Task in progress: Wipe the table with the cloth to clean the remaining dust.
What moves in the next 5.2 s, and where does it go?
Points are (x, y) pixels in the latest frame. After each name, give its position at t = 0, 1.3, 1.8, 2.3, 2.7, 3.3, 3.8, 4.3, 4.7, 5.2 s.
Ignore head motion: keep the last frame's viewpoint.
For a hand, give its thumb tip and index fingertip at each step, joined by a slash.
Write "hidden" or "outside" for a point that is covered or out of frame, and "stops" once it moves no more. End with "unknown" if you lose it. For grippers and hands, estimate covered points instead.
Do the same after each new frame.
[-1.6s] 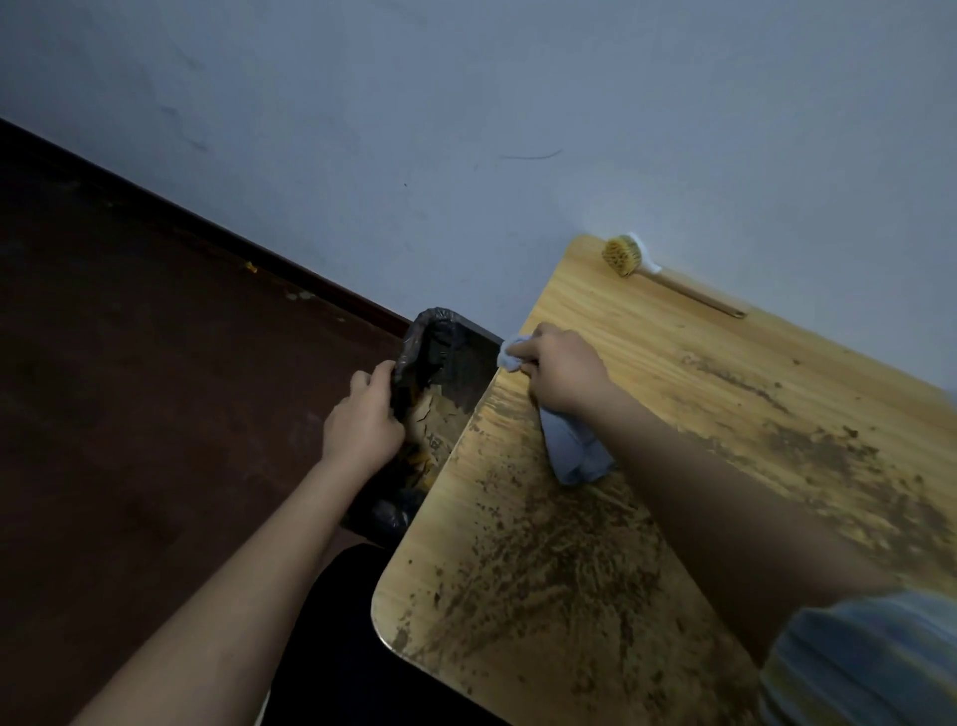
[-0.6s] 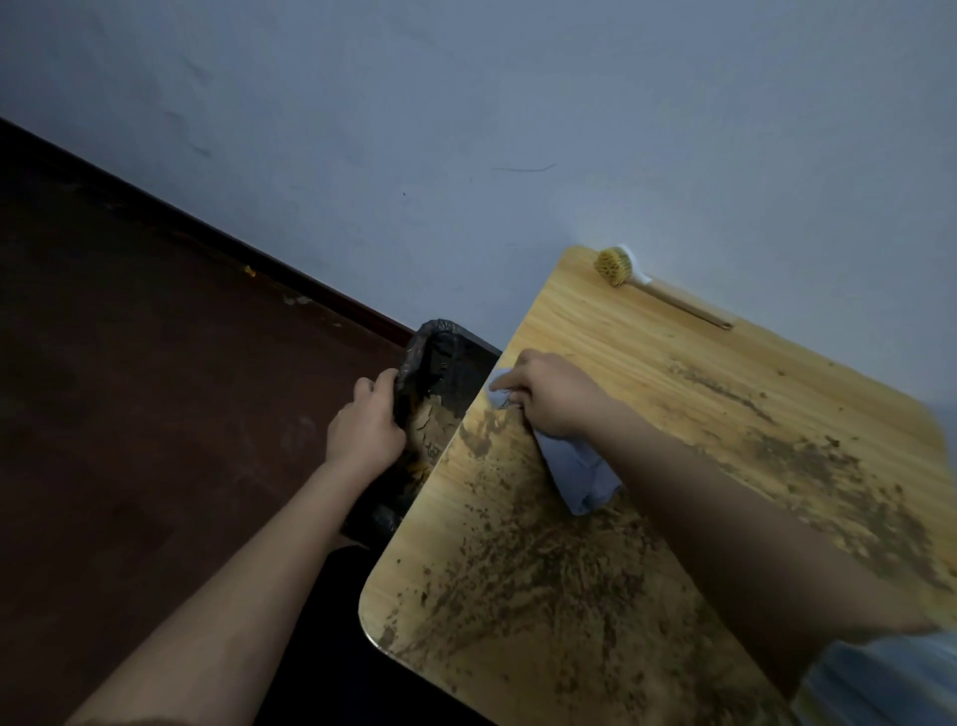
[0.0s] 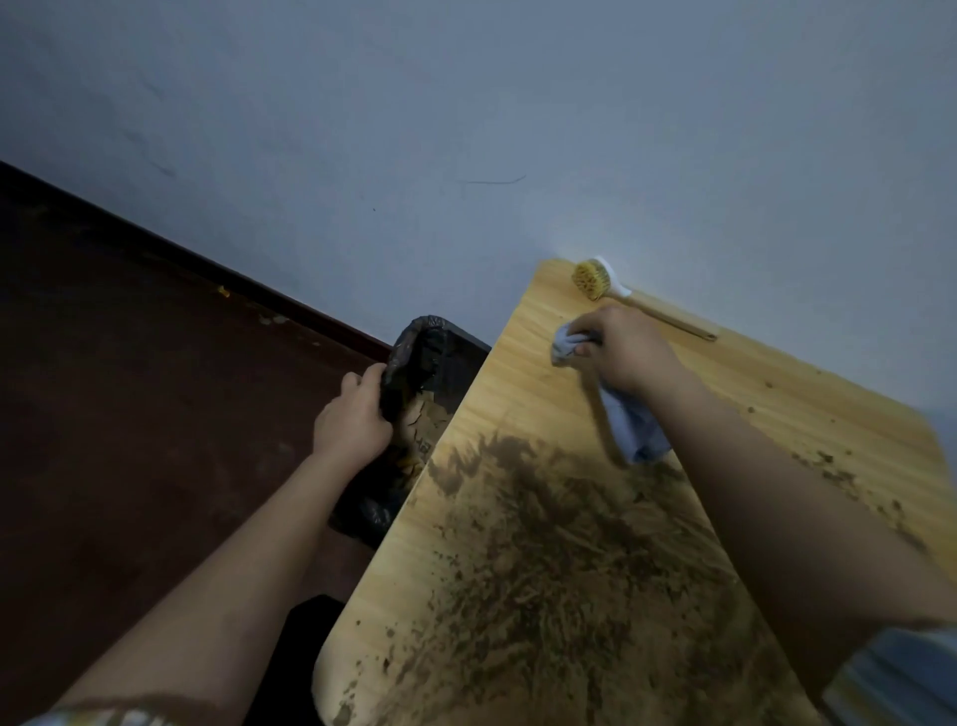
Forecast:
light blue cloth: (624, 409) (598, 458) (590, 414) (589, 413) (553, 453) (546, 446) (545, 481) (524, 522) (528, 538) (594, 446)
trash bin with black liner: (410, 422) (420, 420) (422, 420) (418, 430) (409, 437) (400, 449) (398, 465) (392, 478) (386, 486) (388, 474)
left hand: (375, 414)/(382, 365) (390, 417)/(400, 370) (391, 417)/(401, 370) (389, 430)/(398, 380) (376, 435)/(386, 383) (366, 448)/(375, 392) (360, 466)/(370, 407) (348, 484)/(358, 423) (344, 490)/(351, 427) (347, 482)/(356, 421)
right hand: (581, 345)/(574, 339) (531, 404)/(498, 402) (564, 350)/(545, 358) (553, 344)/(531, 334) (509, 390)/(500, 392) (538, 384)/(528, 394) (488, 420)/(456, 435) (483, 452)/(470, 455) (465, 476)/(415, 492) (575, 386)/(536, 381)

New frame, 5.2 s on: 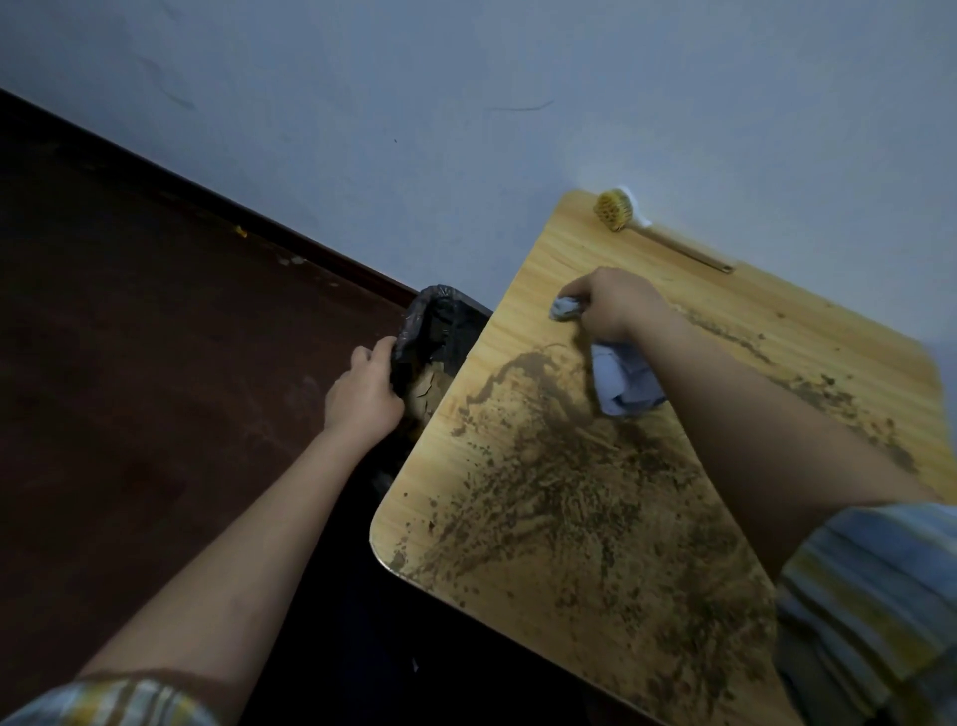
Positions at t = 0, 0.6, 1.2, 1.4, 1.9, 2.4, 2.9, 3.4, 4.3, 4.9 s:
light blue cloth: (613, 362) (580, 424) (586, 411) (580, 440) (563, 425) (545, 425) (541, 489) (512, 493) (604, 440) (640, 365)
trash bin with black liner: (422, 385) (426, 388) (420, 391) (420, 392) (412, 401) (399, 420) (390, 457) (373, 498) (382, 454) (432, 354)
left hand: (385, 389)/(392, 336) (390, 390)/(395, 337) (382, 397)/(388, 343) (384, 396)/(388, 343) (373, 401)/(379, 347) (357, 417)/(363, 358) (342, 446)/(344, 383) (328, 480)/(333, 416) (338, 443)/(348, 384) (402, 342)/(410, 297)
right hand: (598, 306)/(559, 303) (549, 362)/(531, 376) (565, 355)/(546, 355) (542, 377)/(531, 390) (545, 365)/(540, 369) (531, 359)/(511, 372) (488, 428)/(462, 438) (490, 427)/(462, 420) (585, 362)/(535, 342) (645, 293)/(612, 272)

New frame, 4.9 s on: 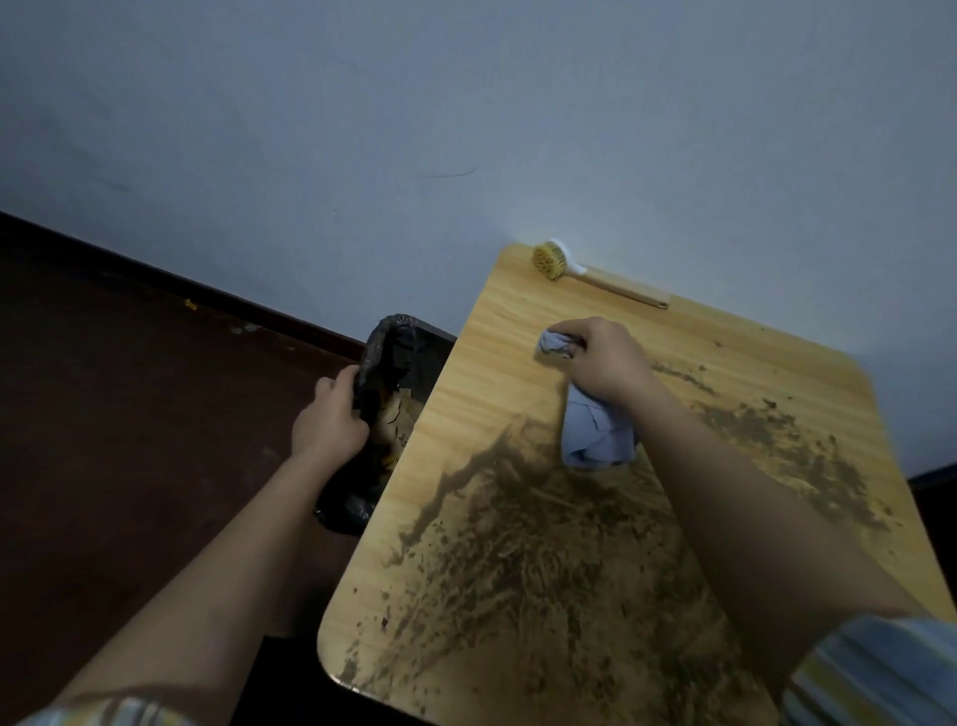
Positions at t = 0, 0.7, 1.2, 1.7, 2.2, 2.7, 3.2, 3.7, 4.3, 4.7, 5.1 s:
light blue cloth: (588, 413) (658, 394) (608, 365) (603, 372) (573, 348) (558, 385) (537, 415) (628, 391) (667, 408) (565, 404) (602, 390)
trash bin with black liner: (384, 422) (424, 369) (420, 374) (424, 369) (419, 372) (413, 382) (402, 398) (414, 392) (416, 378) (420, 376) (415, 383)
left hand: (351, 415)/(356, 367) (403, 368)/(408, 328) (397, 370)/(402, 329) (398, 367)/(404, 326) (393, 372)/(399, 330) (386, 378)/(391, 337) (376, 392)/(380, 348) (388, 392)/(391, 348) (390, 382)/(394, 337) (396, 381)/(400, 336) (389, 383)/(392, 339)
right hand: (582, 344)/(550, 325) (671, 349)/(660, 340) (590, 310)/(568, 301) (602, 319)/(591, 307) (569, 296)/(550, 292) (524, 336)/(485, 339) (500, 362)/(459, 370) (635, 331)/(611, 314) (688, 360)/(686, 351) (567, 346)/(543, 335) (611, 333)/(604, 328)

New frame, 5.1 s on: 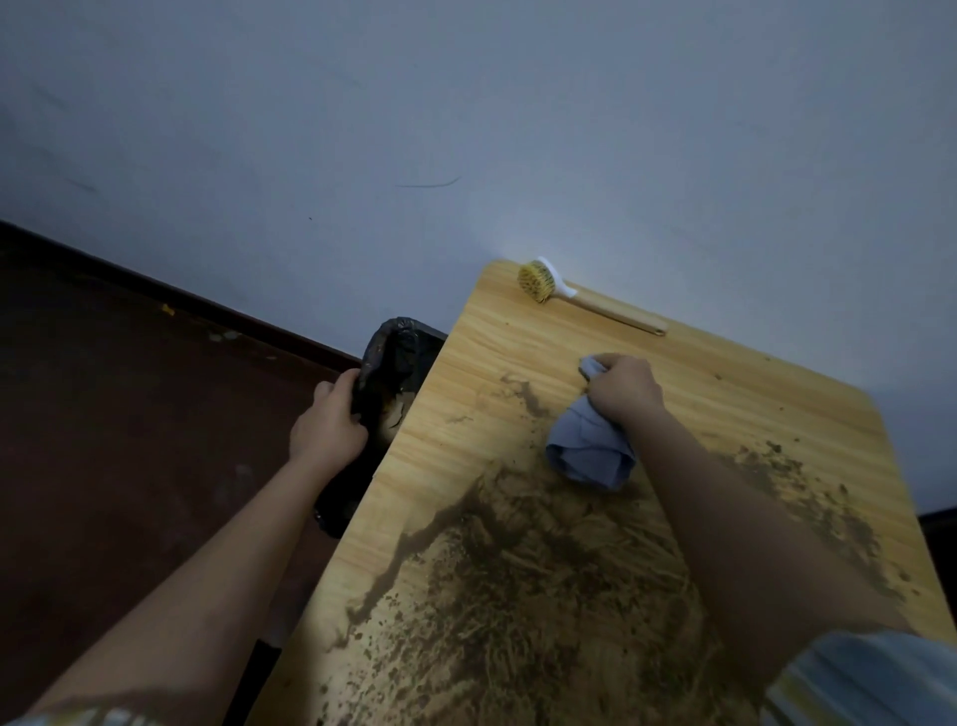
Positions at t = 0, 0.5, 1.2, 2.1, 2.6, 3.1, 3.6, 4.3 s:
light blue cloth: (588, 428) (505, 435) (541, 395) (590, 455) (588, 462) (542, 447) (557, 444) (500, 442)
trash bin with black liner: (380, 419) (377, 425) (377, 421) (373, 429) (379, 429) (378, 430) (372, 432) (369, 437)
right hand: (599, 367)/(593, 359) (489, 372)/(460, 364) (524, 336)/(518, 326) (568, 412)/(539, 428) (551, 419)/(530, 425) (519, 405)/(494, 411) (530, 400)/(500, 403) (472, 391)/(438, 399)

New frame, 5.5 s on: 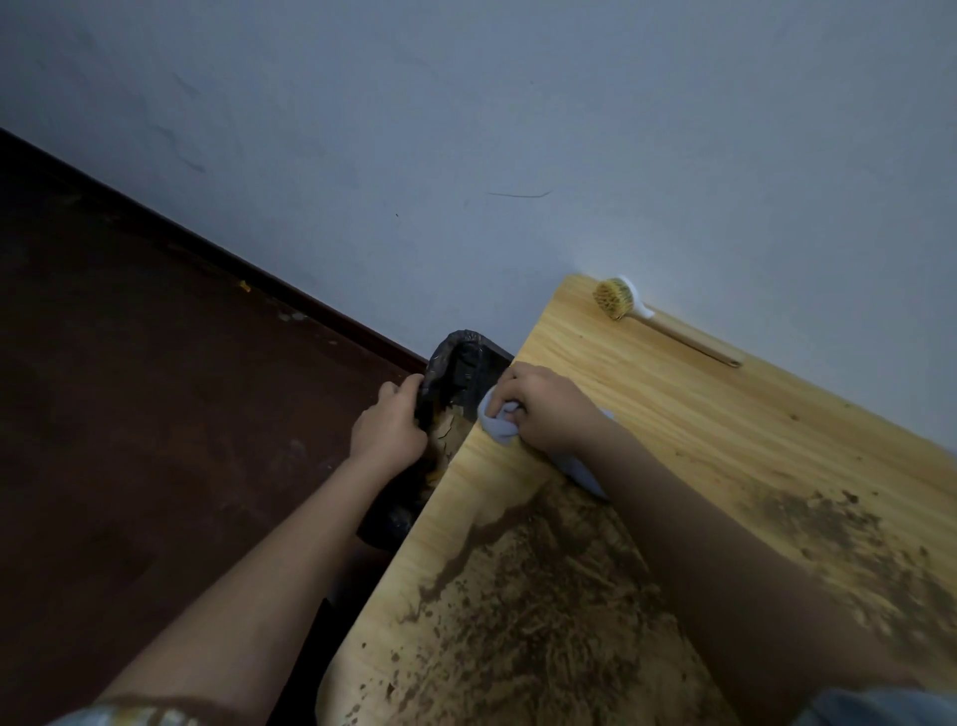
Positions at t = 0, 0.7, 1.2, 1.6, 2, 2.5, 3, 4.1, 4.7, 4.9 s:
light blue cloth: (552, 457) (568, 431) (583, 433) (582, 420) (563, 465) (536, 562) (567, 605) (585, 538) (564, 625) (582, 607)
trash bin with black liner: (440, 434) (438, 434) (444, 426) (435, 429) (430, 444) (387, 511) (352, 574) (369, 536) (358, 566) (352, 576)
left hand: (411, 421)/(422, 375) (409, 421)/(419, 374) (416, 411)/(427, 368) (409, 416)/(418, 371) (402, 437)/(415, 391) (351, 505)/(363, 442) (304, 558)/(316, 489) (322, 530)/(334, 467) (308, 560)/(319, 491) (305, 570)/(316, 499)
right hand: (520, 411)/(490, 416) (551, 367)/(540, 371) (544, 372)/(517, 367) (559, 356)/(550, 363) (533, 405)/(528, 410) (491, 493)/(492, 513) (535, 512)/(528, 497) (559, 462)/(540, 459) (517, 516)/(480, 521) (552, 502)/(537, 504)

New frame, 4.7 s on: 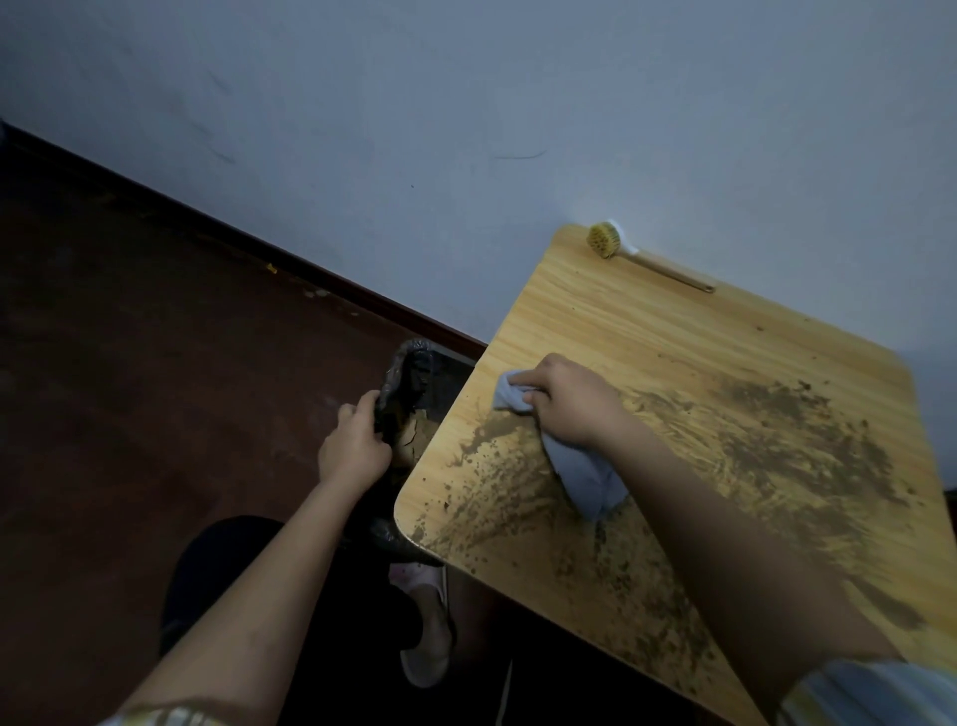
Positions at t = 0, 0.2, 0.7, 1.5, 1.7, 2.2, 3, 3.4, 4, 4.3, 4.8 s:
light blue cloth: (571, 460) (585, 456) (545, 503) (534, 526) (523, 534) (523, 531) (497, 550) (497, 559) (485, 575) (479, 577) (510, 532)
trash bin with black liner: (410, 445) (406, 451) (406, 471) (408, 505) (408, 512) (410, 523) (408, 538) stops
left hand: (372, 438)/(375, 390) (371, 444)/(374, 395) (372, 459)/(373, 411) (361, 491)/(362, 442) (364, 497)/(362, 449) (356, 507)/(354, 454) (353, 522)/(350, 468) stops
right hand: (532, 385)/(504, 394) (558, 379)/(547, 386) (502, 428)/(499, 443) (501, 439)/(493, 441) (485, 449)/(479, 448) (488, 445)/(478, 436) (448, 471)/(442, 458) (444, 483)/(442, 470) (424, 517)/(410, 498) (422, 526)/(407, 508) (458, 464)/(444, 446)

